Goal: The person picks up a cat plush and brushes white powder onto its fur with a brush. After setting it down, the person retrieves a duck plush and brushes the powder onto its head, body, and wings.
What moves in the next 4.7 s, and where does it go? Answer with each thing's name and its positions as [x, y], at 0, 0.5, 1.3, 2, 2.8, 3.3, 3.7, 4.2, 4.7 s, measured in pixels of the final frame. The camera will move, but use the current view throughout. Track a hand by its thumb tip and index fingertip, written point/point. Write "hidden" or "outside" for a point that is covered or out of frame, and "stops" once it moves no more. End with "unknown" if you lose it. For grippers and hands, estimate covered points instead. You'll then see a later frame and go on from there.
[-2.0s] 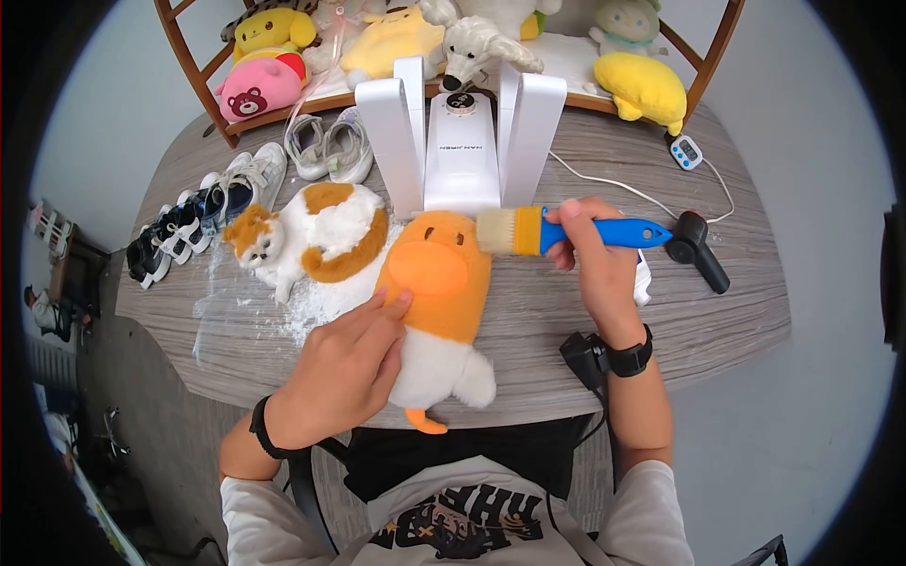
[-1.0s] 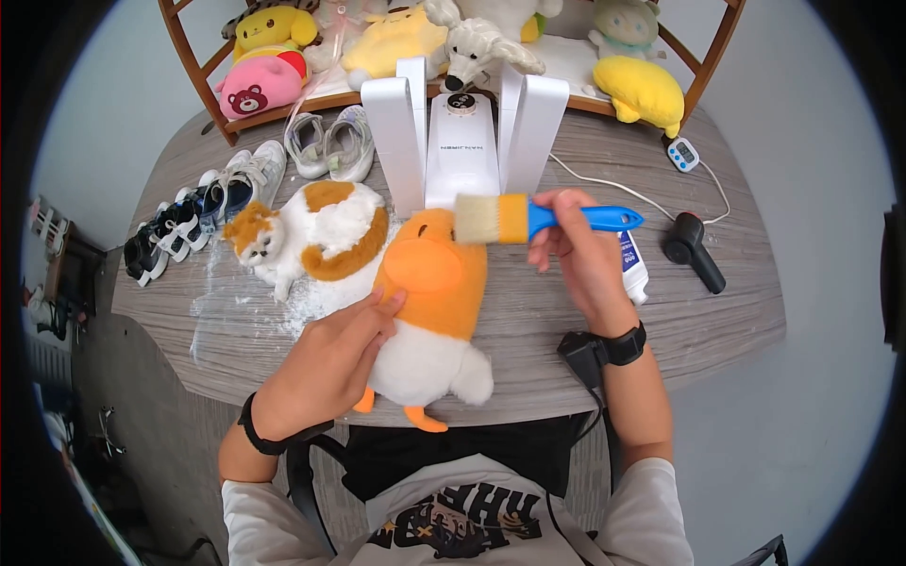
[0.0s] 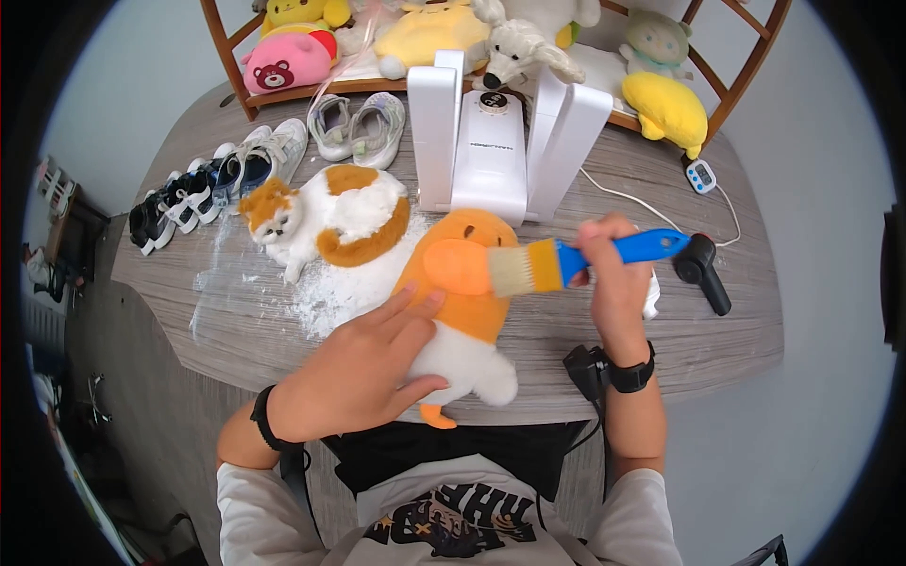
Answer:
orange and white duck plush: [456, 311] [463, 319] [447, 304] [425, 289] [486, 299] [479, 291] [482, 287] [478, 278] [479, 273]
blue-handled paintbrush: [583, 258] [608, 254] [564, 259] [590, 264] [637, 253] [645, 253] [597, 290] [619, 281] [641, 262]
left hand: [437, 387]/[432, 328] [459, 399]/[450, 357] [411, 379]/[432, 314] [401, 368]/[392, 278] [439, 316]/[454, 263] [425, 300]/[442, 257] [432, 302]/[445, 257] [413, 272]/[433, 250] [397, 255]/[431, 253]
right hand: [578, 229]/[568, 236] [630, 224]/[619, 242] [566, 231]/[556, 245] [604, 249]/[578, 255] [630, 228]/[624, 253] [642, 223]/[635, 252] [599, 258]/[601, 285] [617, 255]/[616, 272] [630, 240]/[630, 257]

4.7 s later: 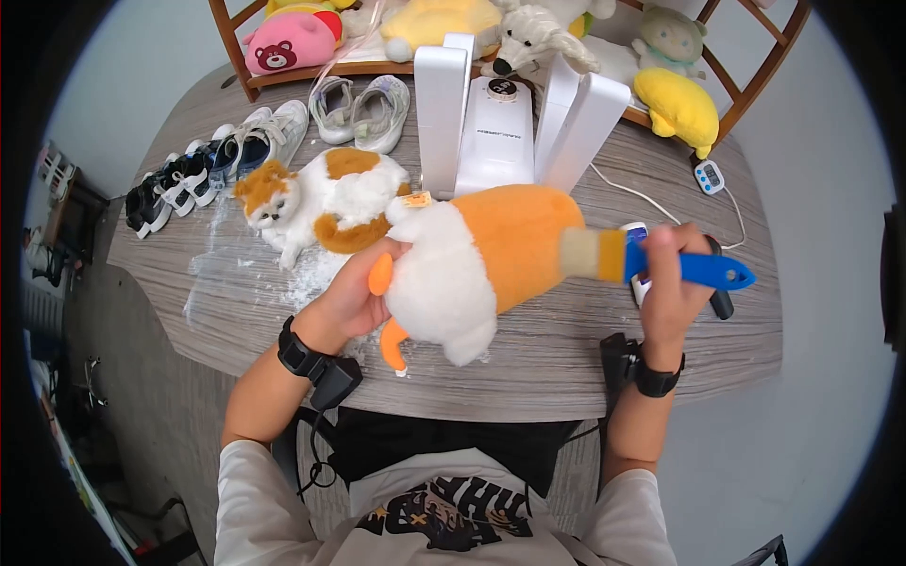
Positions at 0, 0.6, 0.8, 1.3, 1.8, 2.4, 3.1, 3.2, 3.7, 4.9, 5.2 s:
blue-handled paintbrush: [651, 263] [672, 261] [557, 327] [571, 327] [628, 289] [577, 360] [564, 341] [604, 301] [615, 295] [636, 278] [666, 249]
left hand: [397, 244]/[432, 242] [398, 239]/[436, 242] [400, 240]/[440, 243] [402, 243]/[441, 243] [399, 239]/[437, 242] [395, 233]/[431, 238] [395, 233]/[434, 237] [395, 234]/[434, 237] [395, 236]/[434, 240] [403, 243]/[440, 239] [428, 263]/[436, 223]
right hand: [641, 240]/[640, 258] [675, 232]/[665, 259] [564, 319]/[564, 313] [572, 318]/[576, 314] [607, 286]/[614, 277] [540, 400]/[558, 368] [545, 371]/[549, 343] [598, 291]/[601, 288] [614, 272]/[613, 278] [658, 253]/[647, 259] [668, 216]/[660, 226]

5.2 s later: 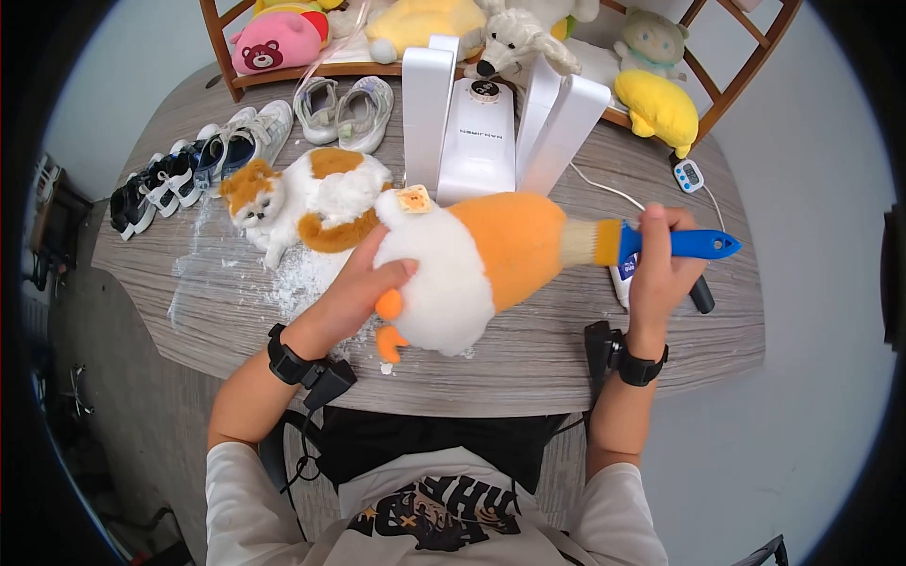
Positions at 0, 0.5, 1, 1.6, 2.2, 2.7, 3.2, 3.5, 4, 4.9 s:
orange and white duck plush: [470, 266] [470, 265] [471, 268] [475, 270] [463, 265] [471, 262] [470, 266] [473, 273] [484, 282] [465, 290]
blue-handled paintbrush: [646, 243] [658, 237] [645, 243] [606, 248] [647, 238] [623, 268] [644, 235] [593, 247] [604, 244] [605, 242]
left hand: [412, 260]/[419, 221] [414, 270]/[417, 223] [421, 281]/[424, 226] [435, 289]/[437, 228] [408, 270]/[416, 223] [411, 298]/[413, 223] [413, 315]/[428, 239] [417, 321]/[438, 245] [419, 347]/[461, 282] [424, 356]/[468, 330]
right hand: [648, 211]/[640, 221] [657, 210]/[647, 225] [649, 208]/[640, 227] [612, 215]/[603, 237] [649, 212]/[643, 226] [627, 241]/[618, 252] [645, 205]/[633, 225] [616, 211]/[604, 229] [615, 205]/[604, 234] [594, 227]/[588, 233]

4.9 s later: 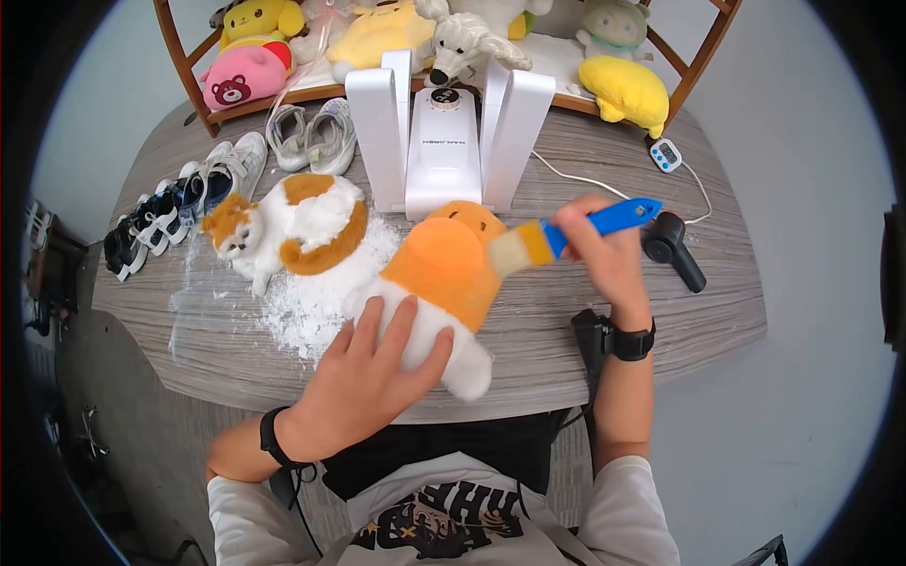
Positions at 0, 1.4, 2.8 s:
blue-handled paintbrush: [572, 233] [509, 298] [579, 217]
left hand: [404, 365]/[442, 336] [438, 395]/[459, 351] [432, 336]/[425, 218]
right hand: [558, 220]/[554, 226] [502, 292]/[499, 292] [574, 191]/[564, 208]

